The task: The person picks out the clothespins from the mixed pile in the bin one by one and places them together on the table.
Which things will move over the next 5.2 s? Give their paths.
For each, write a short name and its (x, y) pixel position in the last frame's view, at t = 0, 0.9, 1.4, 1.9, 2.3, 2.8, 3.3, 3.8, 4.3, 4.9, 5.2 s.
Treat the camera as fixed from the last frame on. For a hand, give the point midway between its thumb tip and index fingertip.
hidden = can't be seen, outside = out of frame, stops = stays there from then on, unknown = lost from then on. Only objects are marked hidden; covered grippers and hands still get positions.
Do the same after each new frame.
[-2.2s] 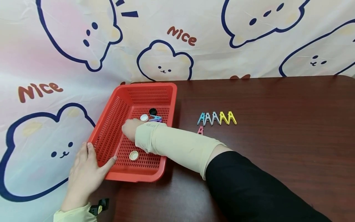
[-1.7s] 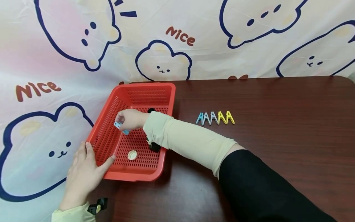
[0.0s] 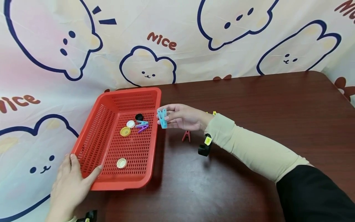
light blue clothespin: (163, 118) (199, 128) (209, 135) (203, 140) (204, 142) (205, 136) (205, 139) (200, 135) (195, 134) stops
right hand: (157, 115) (194, 124) (203, 132) (201, 137) (201, 140) (199, 137) (199, 134) (195, 132) stops

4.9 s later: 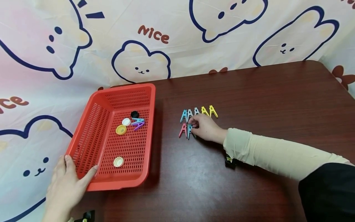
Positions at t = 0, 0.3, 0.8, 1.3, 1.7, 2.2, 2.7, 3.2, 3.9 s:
right hand: (187, 128) (189, 128) (187, 127) (187, 125) (171, 112) (128, 120) (117, 122) (123, 127) (123, 131)

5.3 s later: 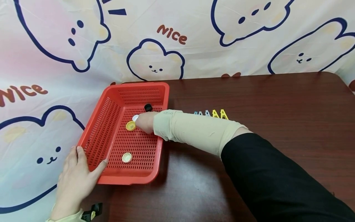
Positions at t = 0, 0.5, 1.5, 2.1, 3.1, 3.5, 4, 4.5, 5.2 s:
purple clothespin: hidden (139, 131) (136, 116) (155, 113) (202, 118) (214, 125) (219, 130) (223, 134) (224, 129)
right hand: (141, 130) (135, 130) (130, 111) (150, 105) (197, 111) (208, 119) (212, 125) (216, 129) (220, 127)

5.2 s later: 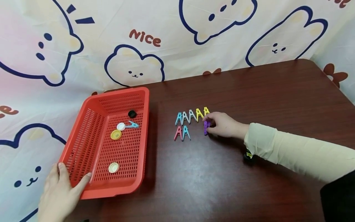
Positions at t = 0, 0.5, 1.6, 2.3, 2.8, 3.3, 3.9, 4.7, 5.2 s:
purple clothespin: (206, 127) (205, 134) (203, 135) (199, 130) (193, 130) (192, 130) hidden hidden hidden
right hand: (202, 126) (200, 134) (194, 128) (192, 132) (186, 132) (185, 128) (140, 115) (108, 125) (114, 125)

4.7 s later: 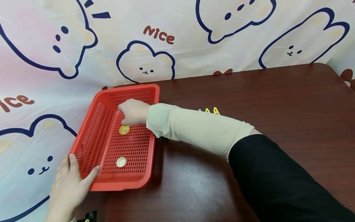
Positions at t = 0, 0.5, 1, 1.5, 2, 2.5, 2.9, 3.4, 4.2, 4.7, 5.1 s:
light blue clothespin: (141, 122) (141, 122) hidden hidden hidden hidden hidden hidden (126, 125) (144, 114) (157, 110)
right hand: (119, 120) (124, 120) (131, 124) (134, 125) (135, 128) (135, 129) (134, 131) (129, 132) (114, 123) (135, 110) (151, 104)

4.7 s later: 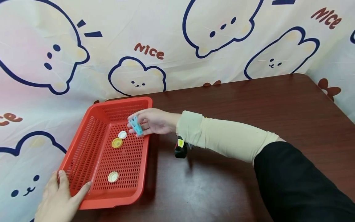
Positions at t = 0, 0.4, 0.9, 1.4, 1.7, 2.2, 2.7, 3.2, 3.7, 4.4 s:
light blue clothespin: (136, 126) (149, 121) (164, 116) (181, 117) (193, 119) (210, 124) (214, 132) (214, 135) (202, 140) (203, 141)
right hand: (127, 122) (143, 115) (158, 110) (175, 111) (188, 113) (205, 118) (210, 125) (210, 128) (208, 131) (200, 139)

